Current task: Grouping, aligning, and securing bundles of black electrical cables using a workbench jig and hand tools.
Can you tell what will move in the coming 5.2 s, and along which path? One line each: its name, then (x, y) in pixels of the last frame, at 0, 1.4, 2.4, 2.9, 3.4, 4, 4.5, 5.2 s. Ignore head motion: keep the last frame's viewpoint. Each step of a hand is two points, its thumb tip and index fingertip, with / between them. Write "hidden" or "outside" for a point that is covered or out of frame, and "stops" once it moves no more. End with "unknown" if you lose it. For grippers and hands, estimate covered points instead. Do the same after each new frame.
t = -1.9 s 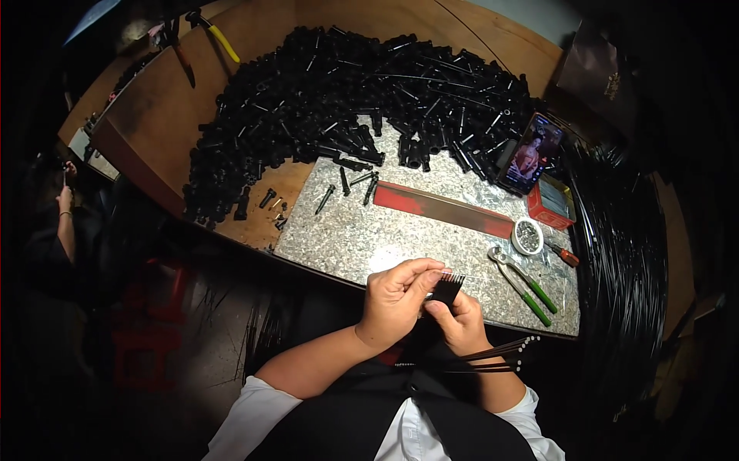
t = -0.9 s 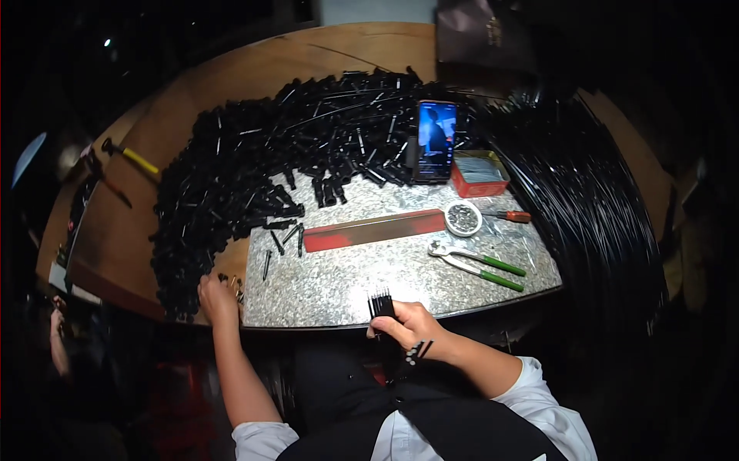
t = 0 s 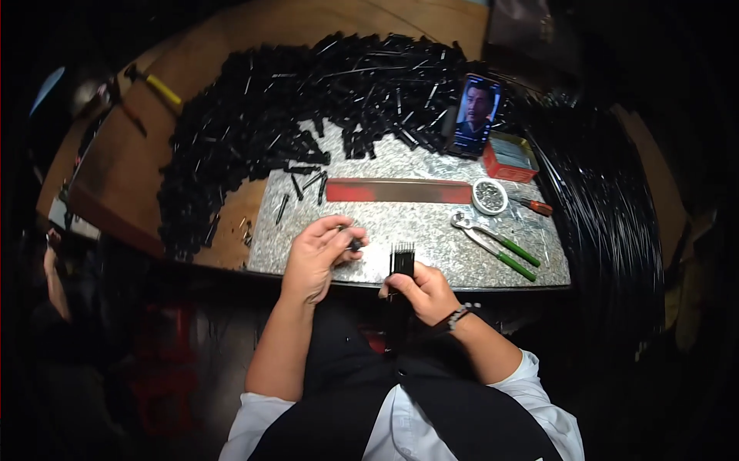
slim black plastic stem: (352, 241) (370, 235) (372, 236) (371, 237) (371, 241) (376, 243) (379, 241) (385, 244)
left hand: (345, 233)/(349, 220) (373, 231)/(382, 215) (372, 234)/(381, 216) (371, 234)/(381, 217) (372, 244)/(383, 231) (381, 268)/(385, 244) (378, 263)/(382, 244) (379, 266)/(387, 251)

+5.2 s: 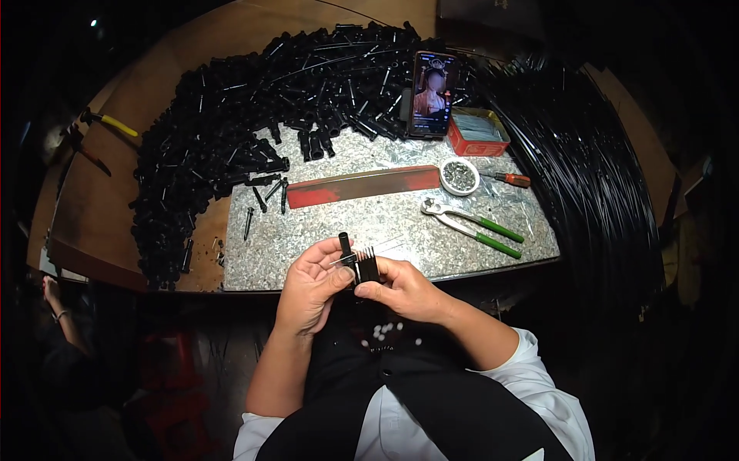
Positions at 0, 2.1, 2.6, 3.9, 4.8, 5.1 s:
black plastic runner sleeve: hidden hidden (360, 126) (352, 217) (361, 220) (349, 225)
left hand: (350, 267)/(357, 250) (332, 260)/(356, 254) (335, 258)/(362, 243) (354, 259)/(385, 258) (348, 259)/(376, 249) (342, 258)/(369, 247)
right hand: (357, 290)/(355, 284) (363, 292)/(359, 285) (369, 133)/(371, 127) (337, 231)/(339, 195) (337, 236)/(355, 212) (348, 257)/(348, 209)

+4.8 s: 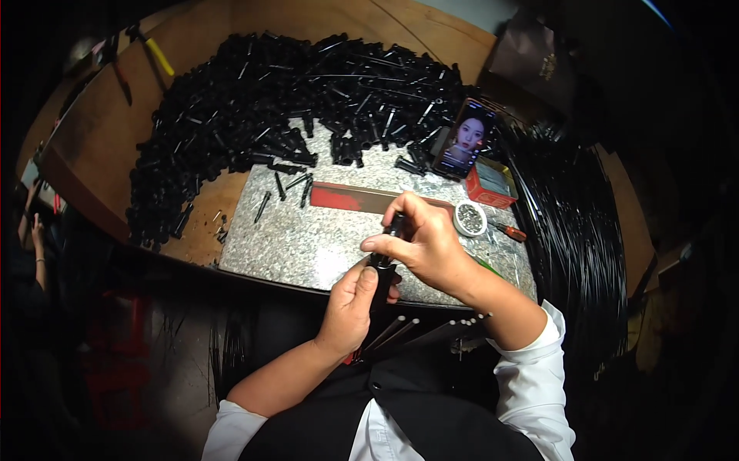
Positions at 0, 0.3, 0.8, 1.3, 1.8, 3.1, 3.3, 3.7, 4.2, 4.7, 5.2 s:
bundle of thin black rods: (378, 293) (374, 294) (371, 297) (357, 299) (355, 299) (339, 296) (341, 293) (313, 273) (290, 250) (290, 254) (272, 265)
black plastic runner sleeve: (391, 235) (378, 237) (376, 242) (354, 234) (344, 234) (328, 241) (330, 242) (315, 223) (312, 220) (309, 227) (290, 241)
left hand: (369, 268)/(393, 265) (362, 266)/(387, 262) (363, 268)/(388, 263) (344, 262)/(370, 257) (340, 265)/(360, 251) (331, 273)/(350, 250) (339, 275)/(361, 248) (297, 254)/(323, 239) (311, 260)/(307, 241) (321, 265)/(310, 247) (312, 274)/(297, 256)
right hand: (368, 244)/(389, 226) (375, 266)/(381, 222) (375, 287)/(368, 259) (363, 281)/(380, 246) (354, 284)/(352, 291) (357, 283)/(361, 303) (356, 284)/(363, 301) (337, 275)/(350, 289) (326, 270)/(345, 281) (326, 280)/(339, 288) (312, 289)/(329, 294)

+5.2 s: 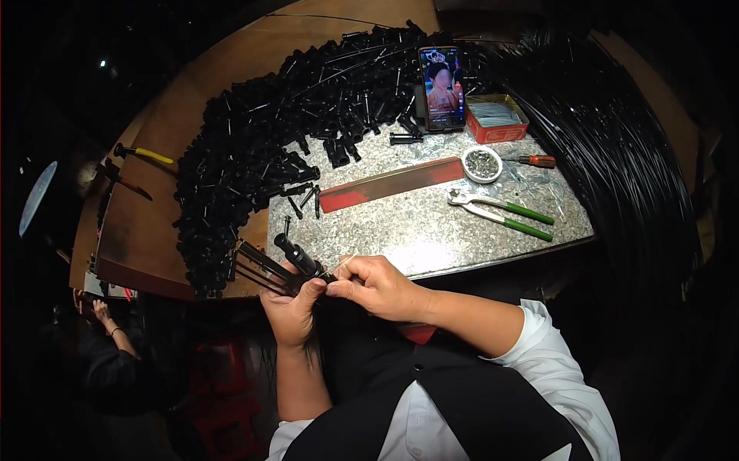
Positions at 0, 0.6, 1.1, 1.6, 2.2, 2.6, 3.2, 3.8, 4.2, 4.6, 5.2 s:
bundle of thin black rods: (289, 279) (285, 276) (278, 259) (274, 266) (282, 278) (286, 286) (289, 290) (296, 290) (307, 287) (320, 288) (315, 294)
black plastic runner sleeve: (297, 255) (300, 257) (276, 244) (274, 253) (280, 265) (283, 272) (298, 286) (300, 285) (313, 283) (329, 288) (321, 288)
green-handled pincers: (499, 213) (499, 213) (499, 213) (499, 213) (499, 213) (496, 214) (470, 203) (400, 246) (401, 264) (411, 309) (410, 324)
left hand: (322, 276)/(309, 265) (317, 281)/(317, 259) (319, 260)/(283, 243) (311, 269)/(297, 259) (315, 275)/(304, 269) (326, 280)/(315, 266) (334, 280)/(325, 280) (353, 311)/(321, 267) (361, 308)/(331, 264) (363, 328)/(357, 279) (358, 327)/(357, 287)
right hand: (328, 288)/(350, 287) (331, 287)/(348, 287) (313, 271)/(330, 271) (318, 277)/(329, 277) (320, 284)/(329, 281) (471, 232)/(478, 215) (484, 231)/(497, 226) (428, 239)/(431, 224) (432, 264)/(430, 248) (437, 323)/(431, 310) (424, 339)/(434, 344)

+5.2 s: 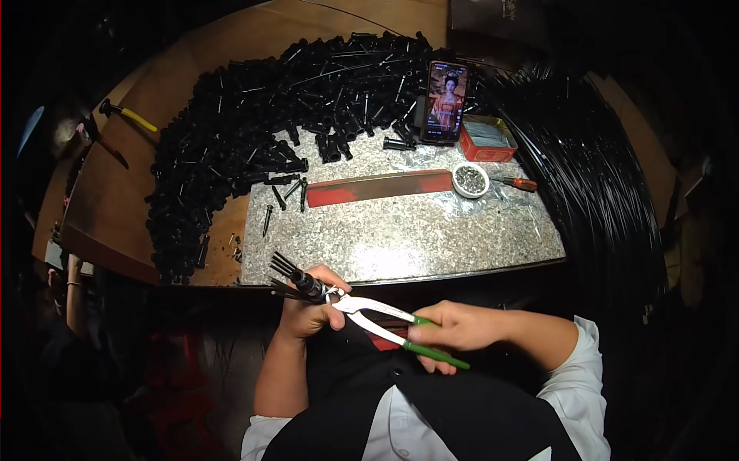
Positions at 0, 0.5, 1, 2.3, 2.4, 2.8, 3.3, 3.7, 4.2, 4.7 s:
bundle of thin black rods: (299, 288) (305, 267) (308, 265) (310, 267) (317, 268) (334, 274) (304, 263) (314, 263) (333, 274) (337, 278)
black plastic runner sleeve: (306, 282) (311, 261) (313, 259) (315, 260) (324, 263) (344, 272) (314, 261) (327, 263) (339, 271) (345, 277)
green-handled pincers: (395, 326) (390, 317) (394, 297) (406, 289) (408, 289) (410, 290) (406, 291) (384, 240) (360, 259) (351, 254)
left hand: (346, 326)/(341, 286) (348, 313)/(345, 274) (353, 308)/(341, 261) (355, 313)/(333, 263) (361, 317)/(338, 265) (387, 315)/(345, 278) (335, 298)/(329, 269) (340, 297)/(349, 274) (361, 296)/(361, 278) (383, 304)/(369, 280)
right hand: (410, 341)/(417, 347) (418, 326)/(419, 331) (416, 319)/(413, 294) (446, 295)/(442, 265) (448, 293)/(448, 264) (448, 290)/(453, 264) (439, 301)/(435, 280) (392, 277)/(391, 262) (375, 284)/(375, 271) (374, 281)/(372, 266)

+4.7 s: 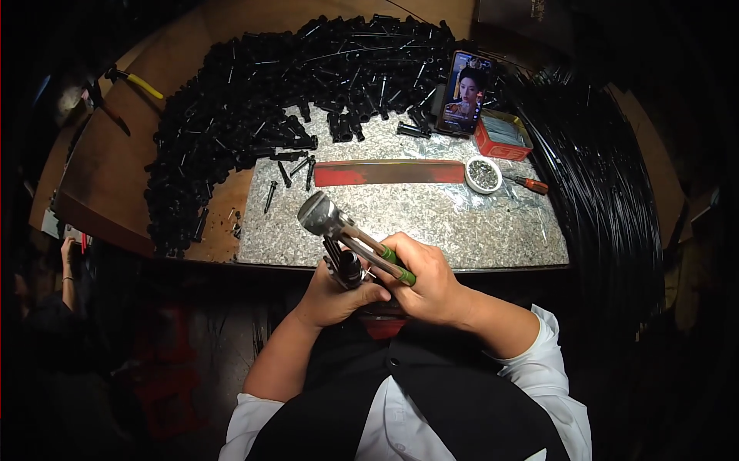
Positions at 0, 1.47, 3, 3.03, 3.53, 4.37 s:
bundle of thin black rods: (341, 265) (323, 248) (336, 309) (334, 304) (325, 285) (347, 273)
black plastic runner sleeve: (349, 264) (333, 248) (351, 300) (348, 296) (340, 285) (360, 269)
green-handled pincers: (360, 242) (423, 254) (426, 329) (424, 326) (421, 320) (429, 288)
left hand: (386, 296)/(373, 269) (379, 290)/(344, 269) (374, 336)/(377, 288) (372, 335)/(375, 287) (359, 328)/(367, 282) (387, 315)/(382, 273)
right hand: (379, 271)/(378, 255) (459, 243)/(471, 237) (457, 365)/(444, 346) (457, 368)/(441, 342) (452, 346)/(447, 343) (459, 304)/(447, 273)

